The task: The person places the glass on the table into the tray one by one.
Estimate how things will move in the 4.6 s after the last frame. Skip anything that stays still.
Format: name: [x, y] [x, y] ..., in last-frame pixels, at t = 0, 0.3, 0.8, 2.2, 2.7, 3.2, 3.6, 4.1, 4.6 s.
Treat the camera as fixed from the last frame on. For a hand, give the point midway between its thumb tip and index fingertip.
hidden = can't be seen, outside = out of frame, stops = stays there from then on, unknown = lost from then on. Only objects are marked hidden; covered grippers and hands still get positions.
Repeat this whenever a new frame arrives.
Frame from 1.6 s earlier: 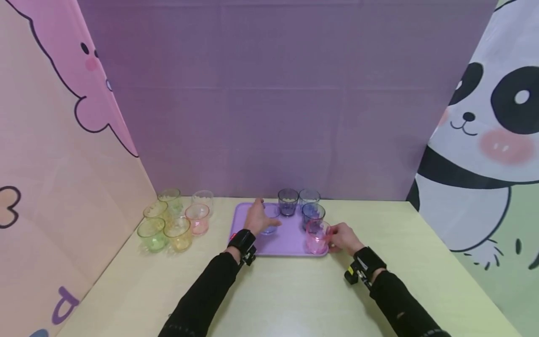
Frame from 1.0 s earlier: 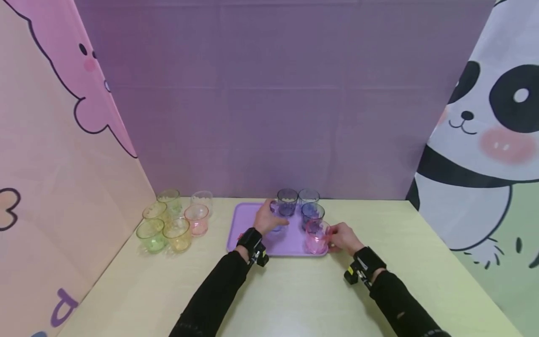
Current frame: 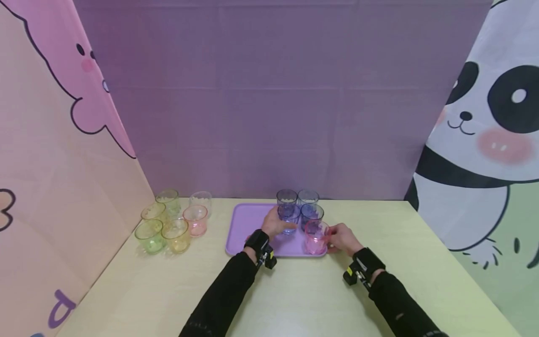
pink glass: [196, 220] [196, 220] [196, 220] hidden hidden hidden [205, 212] [230, 211] [243, 213]
left hand: [292, 216] [291, 216] [282, 217] [213, 207] [203, 212] [202, 212] [210, 210] [236, 204] [248, 207]

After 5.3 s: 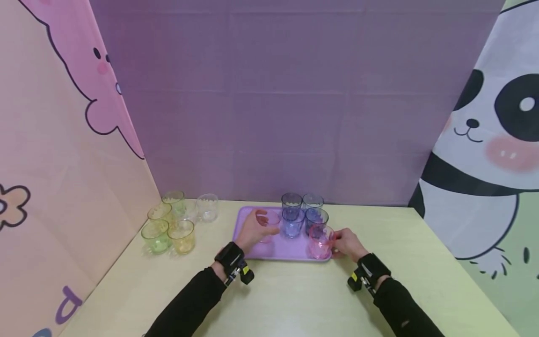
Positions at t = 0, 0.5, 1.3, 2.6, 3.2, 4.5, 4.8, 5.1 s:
pink glass: [268, 226] [280, 236] [288, 239] [293, 241] stops
left hand: [275, 221] [287, 232] [293, 238] [297, 238] [297, 238] [242, 206] [229, 199] [214, 192]

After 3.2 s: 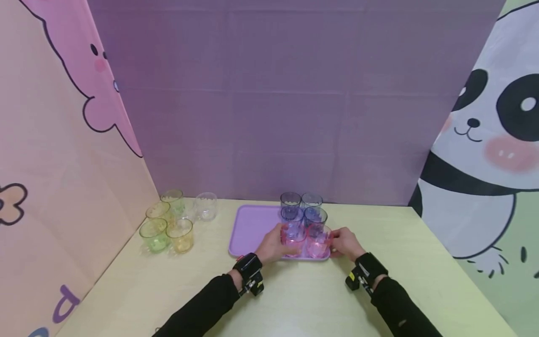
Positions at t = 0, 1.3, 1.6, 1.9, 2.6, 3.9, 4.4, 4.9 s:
clear glass: [206, 206] [206, 206] [206, 206] hidden hidden [230, 197] [248, 198] [260, 198]
left hand: [295, 238] [241, 205] [228, 198] [213, 191] [214, 198] [233, 193] [250, 193] [264, 194]

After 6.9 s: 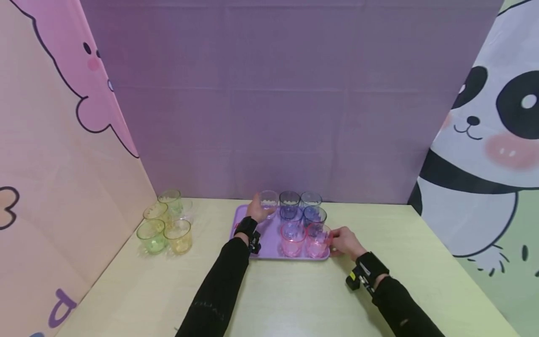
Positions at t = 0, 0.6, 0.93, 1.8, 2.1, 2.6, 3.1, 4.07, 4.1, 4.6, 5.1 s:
yellow glass: [179, 236] [179, 236] [179, 236] [179, 236] [179, 236] [179, 236] [179, 236] [181, 238] [181, 238] [200, 221] [207, 216]
left hand: [267, 200] [261, 200] [253, 200] [216, 198] [205, 196] [205, 205] [192, 206] [185, 227] [186, 227] [206, 215] [213, 207]

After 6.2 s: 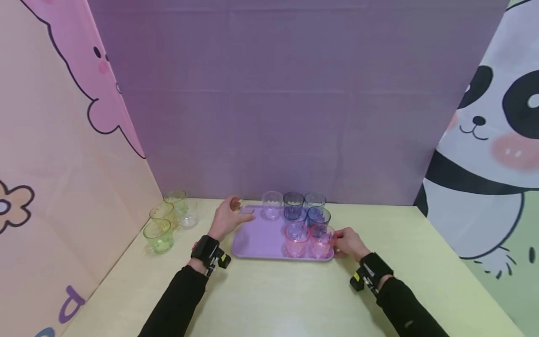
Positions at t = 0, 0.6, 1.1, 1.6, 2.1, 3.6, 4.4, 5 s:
yellow glass: [243, 214] [259, 215] [267, 218] [270, 221] stops
left hand: [250, 207] [266, 209] [272, 212] [273, 215] [274, 217] [261, 223] [250, 217] [224, 211]

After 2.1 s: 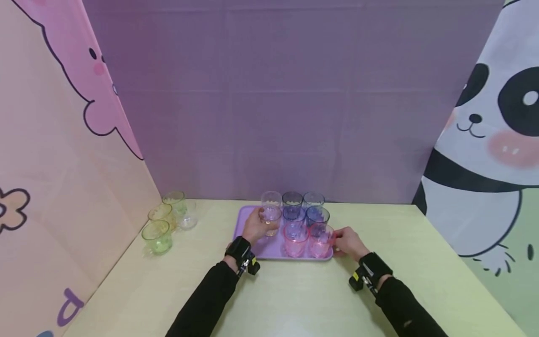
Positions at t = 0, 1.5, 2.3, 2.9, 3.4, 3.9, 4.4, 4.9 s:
left hand: [273, 216] [260, 223] [250, 217] [223, 212] [190, 210] [170, 223] [164, 233] [162, 231]

